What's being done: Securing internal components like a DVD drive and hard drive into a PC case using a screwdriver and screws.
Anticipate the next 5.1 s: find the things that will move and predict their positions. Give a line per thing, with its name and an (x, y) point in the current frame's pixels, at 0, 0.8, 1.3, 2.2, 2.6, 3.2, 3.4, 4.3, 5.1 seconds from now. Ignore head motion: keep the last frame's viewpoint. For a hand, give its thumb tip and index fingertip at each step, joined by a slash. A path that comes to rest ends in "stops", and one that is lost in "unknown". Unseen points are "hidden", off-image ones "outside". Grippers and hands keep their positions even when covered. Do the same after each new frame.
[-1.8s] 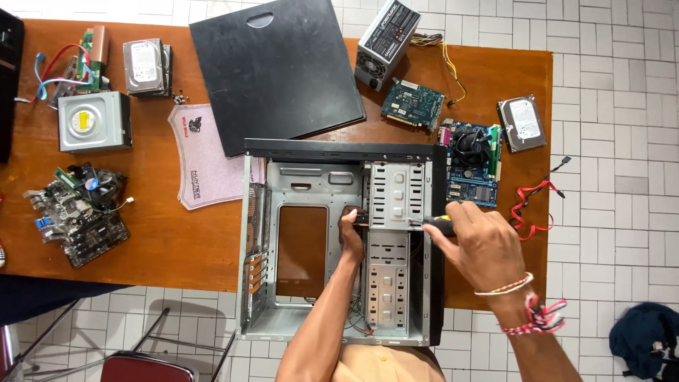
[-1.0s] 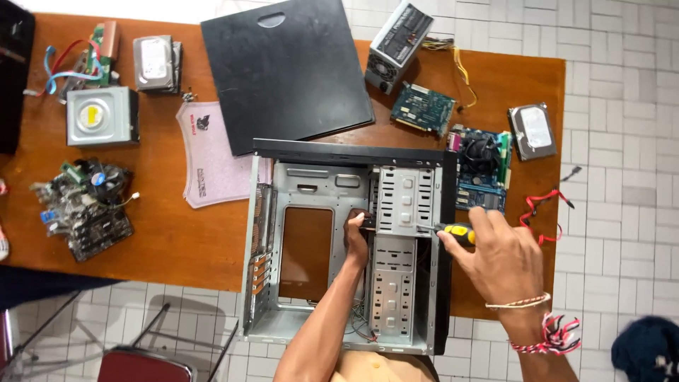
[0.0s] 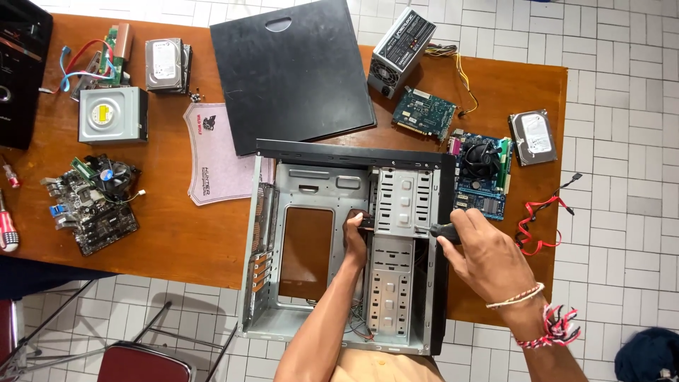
black and yellow screwdriver: (441, 230) (444, 230) (450, 228) (444, 231) (446, 231) (444, 232) (444, 232) (437, 233) (480, 241)
right hand: (444, 242)/(452, 226) (452, 243)/(451, 224) (439, 226)/(467, 228) (434, 232)/(463, 232) (463, 249)/(461, 230) (453, 248)/(457, 229) (451, 246)/(459, 228) (430, 239)/(452, 230) (482, 242)/(502, 240)

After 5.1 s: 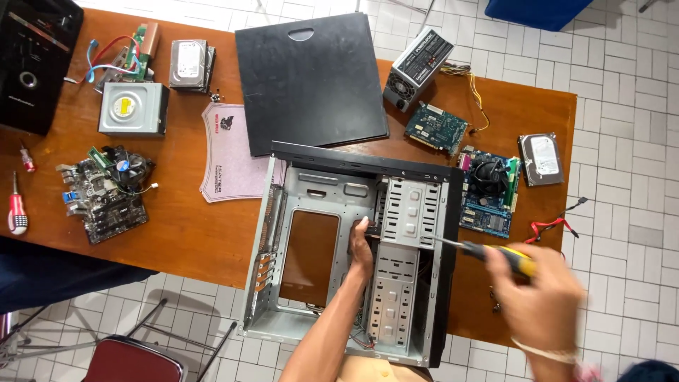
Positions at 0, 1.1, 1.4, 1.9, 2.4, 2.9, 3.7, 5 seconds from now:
black and yellow screwdriver: (488, 253) (478, 296) (445, 280) (348, 289) (320, 294) (319, 294) (320, 296) (384, 320)
small screw: hidden hidden hidden hidden hidden (494, 288) (459, 269) (440, 280)
left hand: (363, 223)/(374, 220) (376, 246)/(364, 231) (457, 302)/(454, 291) (348, 303)/(348, 301) (323, 307)/(317, 303) (321, 305)/(315, 303) (321, 308)/(317, 302) (382, 333)/(375, 323)
right hand: (491, 254)/(510, 253) (464, 326)/(470, 312) (433, 323)/(444, 302) (498, 290)/(499, 294) (498, 289)/(495, 297) (499, 290)/(497, 290) (466, 279)/(470, 265) (440, 283)/(441, 270)

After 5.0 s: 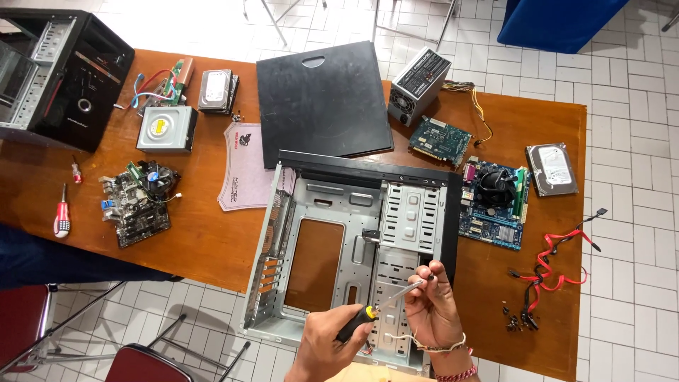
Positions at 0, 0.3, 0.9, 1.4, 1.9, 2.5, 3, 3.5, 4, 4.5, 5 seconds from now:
black and yellow screwdriver: (371, 312) (371, 311) (369, 314) (368, 315) (368, 317) (382, 319) (402, 284) (440, 269) (452, 247) (435, 237) (418, 235)
small screw: (433, 278) (433, 275) (426, 283) (420, 287) (415, 288) (418, 285) (401, 233) (404, 220) (402, 230) (391, 234) (388, 234)
left hand: (368, 324)/(364, 315) (368, 322)/(364, 315) (368, 326)/(362, 319) (366, 327)/(360, 323) (366, 328)/(361, 324) (379, 328)/(377, 341) (402, 293)/(416, 289) (369, 255)/(364, 230) (362, 238)/(374, 232) (371, 240)/(375, 231) (376, 245)/(376, 232)
right hand: (433, 280)/(434, 268) (428, 284)/(431, 270) (426, 287)/(430, 275) (425, 293)/(430, 278) (422, 294)/(422, 280) (409, 308)/(411, 278) (390, 326)/(407, 287) (446, 301)/(456, 276) (477, 272)/(468, 239) (459, 251)/(448, 233) (448, 243)/(424, 229)

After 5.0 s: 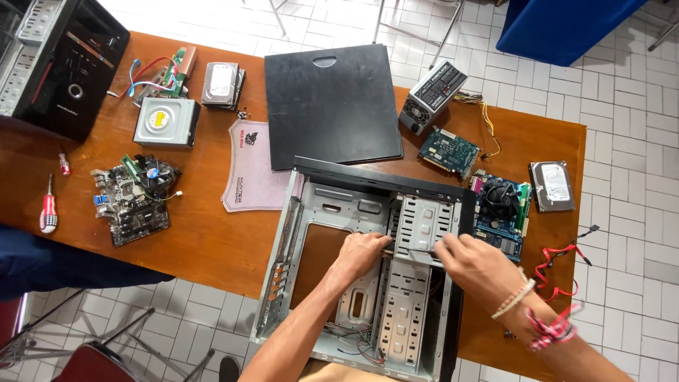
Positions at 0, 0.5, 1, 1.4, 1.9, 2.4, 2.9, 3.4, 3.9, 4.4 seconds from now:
left hand: (386, 256)/(387, 243) (389, 255)/(391, 244) (390, 256)/(393, 242) (394, 257)/(396, 242) (395, 261)/(393, 243) (396, 259)/(392, 243) (395, 258)/(391, 240) (404, 255)/(390, 241) stops
right hand: (463, 262)/(441, 247) (426, 253)/(427, 238) (451, 250)/(436, 235) (434, 252)/(440, 237) (452, 250)/(437, 228) (429, 254)/(432, 234) (431, 245)/(437, 225) (425, 255)/(443, 233) (436, 249)/(441, 232) (424, 240)/(452, 242)

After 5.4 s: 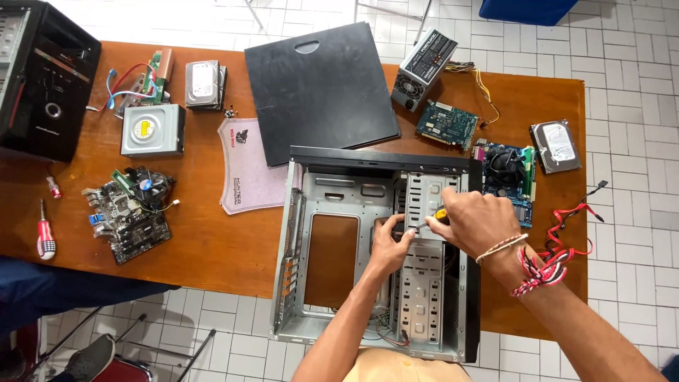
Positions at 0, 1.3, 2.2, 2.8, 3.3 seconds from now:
right hand: (430, 221)/(455, 211) (438, 233)/(445, 208) (436, 214)/(467, 221) (437, 228)/(441, 207) (422, 212)/(457, 209)

